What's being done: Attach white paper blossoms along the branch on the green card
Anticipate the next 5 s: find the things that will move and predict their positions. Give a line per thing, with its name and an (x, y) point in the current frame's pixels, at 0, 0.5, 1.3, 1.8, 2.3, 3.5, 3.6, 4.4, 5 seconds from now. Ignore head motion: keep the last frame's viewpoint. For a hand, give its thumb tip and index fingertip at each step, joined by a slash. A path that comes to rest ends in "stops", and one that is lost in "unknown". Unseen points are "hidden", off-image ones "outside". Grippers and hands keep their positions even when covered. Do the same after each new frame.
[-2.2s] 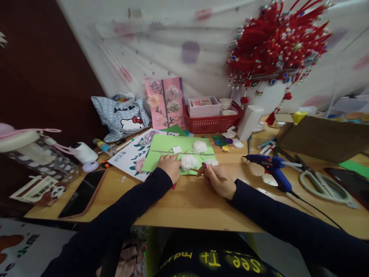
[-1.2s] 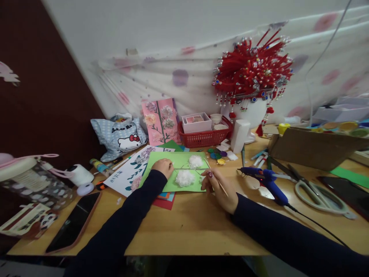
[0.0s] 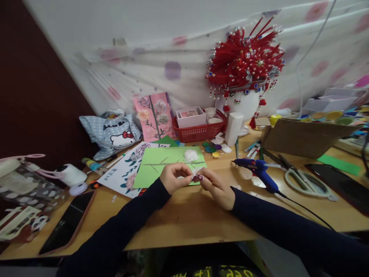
left hand: (197, 178)/(190, 178) (201, 192)/(191, 186) (195, 176)/(196, 174) (193, 174)/(195, 173) (194, 174)/(195, 174) (190, 171)/(192, 170) (195, 176)/(194, 169) (195, 175)/(197, 174) (181, 160)/(180, 164)
right hand: (201, 176)/(199, 184) (197, 183)/(201, 191) (200, 172)/(196, 181) (199, 176)/(193, 181) (197, 178)/(191, 180) (198, 176)/(197, 182) (198, 176)/(197, 182) (196, 177)/(196, 181) (199, 176)/(203, 183)

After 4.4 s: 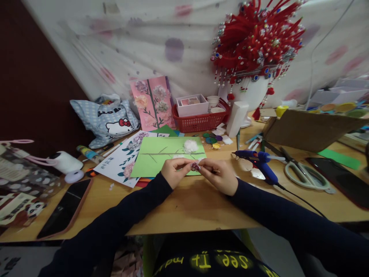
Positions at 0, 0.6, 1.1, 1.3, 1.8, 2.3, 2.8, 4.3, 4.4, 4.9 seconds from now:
thin wooden craft stick: hidden hidden hidden (217, 170) (209, 175) (207, 173) (204, 172) (212, 164) (210, 158) (208, 173)
white layered tissue square: (195, 163) (195, 163) (187, 200) (187, 200) (187, 200) (187, 200) (187, 200) (187, 200) (188, 201) (191, 170)
thin white tissue petal: hidden (184, 155) (181, 151) (188, 161) (189, 163) hidden hidden hidden hidden hidden
left hand: (196, 165)/(197, 165) (181, 149)/(180, 155) (179, 149)/(178, 152) (186, 162)/(184, 165) (186, 165)/(185, 168) (168, 157)/(171, 151) (168, 158)/(171, 153) (191, 196)/(189, 191) (192, 199)/(188, 194) (192, 166)/(182, 160)
right hand: (197, 168)/(196, 172) (200, 167)/(203, 174) (197, 194)/(198, 196) (220, 167)/(199, 170) (200, 168)/(197, 177) (198, 165)/(196, 175) (193, 166)/(196, 177) (212, 153)/(202, 165) (209, 154)/(201, 159) (196, 172)/(196, 175)

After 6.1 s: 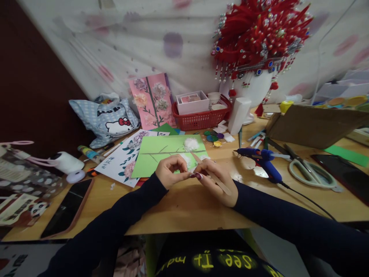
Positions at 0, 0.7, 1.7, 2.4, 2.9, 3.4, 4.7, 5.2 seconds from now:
white layered tissue square: (193, 175) (195, 178) (195, 168) (194, 169) (194, 169) (192, 167) (192, 168) (187, 193)
left hand: (194, 174)/(184, 174) (197, 179)/(187, 178) (191, 170)/(197, 169) (189, 171)/(198, 170) (189, 170)/(196, 170) (186, 167)/(192, 167) (173, 147)/(171, 149) (178, 154)/(176, 156)

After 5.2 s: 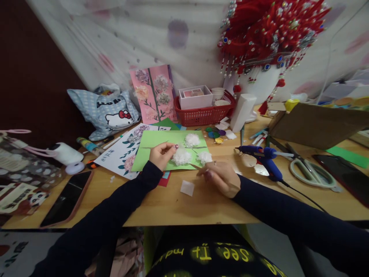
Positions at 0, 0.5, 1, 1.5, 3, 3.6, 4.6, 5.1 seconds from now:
thin wooden craft stick: (211, 172) (208, 169) (207, 169) (202, 174) (217, 167) (210, 170) stops
white layered tissue square: (187, 188) (187, 188) (187, 188) (187, 188) (187, 189) (193, 169) (194, 163) (194, 162)
thin white tissue petal: (180, 150) (190, 161) hidden hidden hidden hidden hidden hidden
left hand: (179, 149)/(177, 151) (186, 161)/(186, 164) (168, 156)/(175, 147) (169, 158)/(177, 153) (189, 187)/(185, 185) (195, 166)/(192, 164) (191, 164)/(192, 163) (192, 163)/(192, 163)
right hand: (207, 174)/(199, 175) (204, 160)/(198, 170) (197, 161)/(198, 171) (192, 169)/(197, 177) (212, 157)/(204, 167) (198, 168)/(197, 174) (200, 169)/(195, 169) (199, 168)/(193, 167)

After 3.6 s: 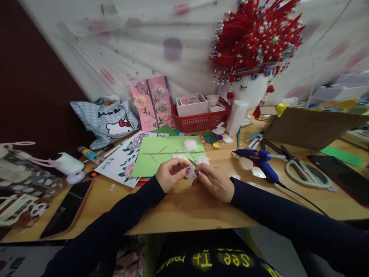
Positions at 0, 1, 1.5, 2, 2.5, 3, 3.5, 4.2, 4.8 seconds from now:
thin wooden craft stick: (207, 174) (208, 176) (208, 175) (209, 172) (210, 171) (212, 191) (207, 178) (201, 178) (197, 176)
white layered tissue square: (191, 174) (192, 168) (192, 167) (192, 166) (193, 166) (192, 191) (199, 196) stops
thin white tissue petal: hidden hidden hidden hidden (186, 162) (172, 152) (185, 169) hidden hidden
left hand: (192, 170)/(190, 169) (189, 169)/(190, 168) (190, 168)/(190, 168) (185, 163)/(185, 166) (185, 163)/(182, 165) (172, 151)/(168, 153) (181, 169)/(180, 171) (166, 160)/(172, 155) (165, 163)/(173, 155)
right hand: (195, 172)/(195, 179) (197, 173)/(192, 174) (196, 173)/(191, 172) (197, 170)/(194, 174) (198, 169)/(196, 175) (196, 186)/(195, 186) (200, 171)/(199, 179) (191, 172)/(197, 181) (186, 172)/(197, 180)

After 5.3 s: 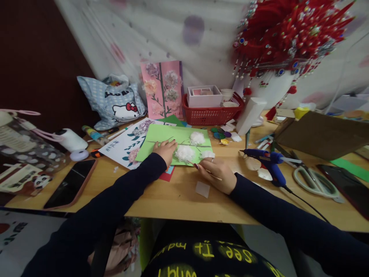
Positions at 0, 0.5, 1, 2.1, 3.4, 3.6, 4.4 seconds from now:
green card with branch: (175, 145) (175, 145) (179, 145) (185, 144) stops
thin wooden craft stick: (208, 173) (206, 173) (220, 160) (211, 162) (209, 159) (208, 162) (204, 162)
white layered tissue square: (202, 189) (202, 189) (202, 189) (202, 189) (195, 155) (194, 155) hidden
left hand: (169, 154)/(178, 146) (169, 153)/(176, 145) (168, 149)/(165, 141) (169, 158)/(171, 161) (189, 156)/(189, 152) (188, 156)/(189, 152) (168, 145)/(172, 142)
right hand: (199, 166)/(204, 176) (197, 168)/(198, 176) (216, 156)/(208, 167) (208, 155)/(204, 166) (210, 152)/(203, 163) (209, 154)/(204, 166) (197, 156)/(198, 165)

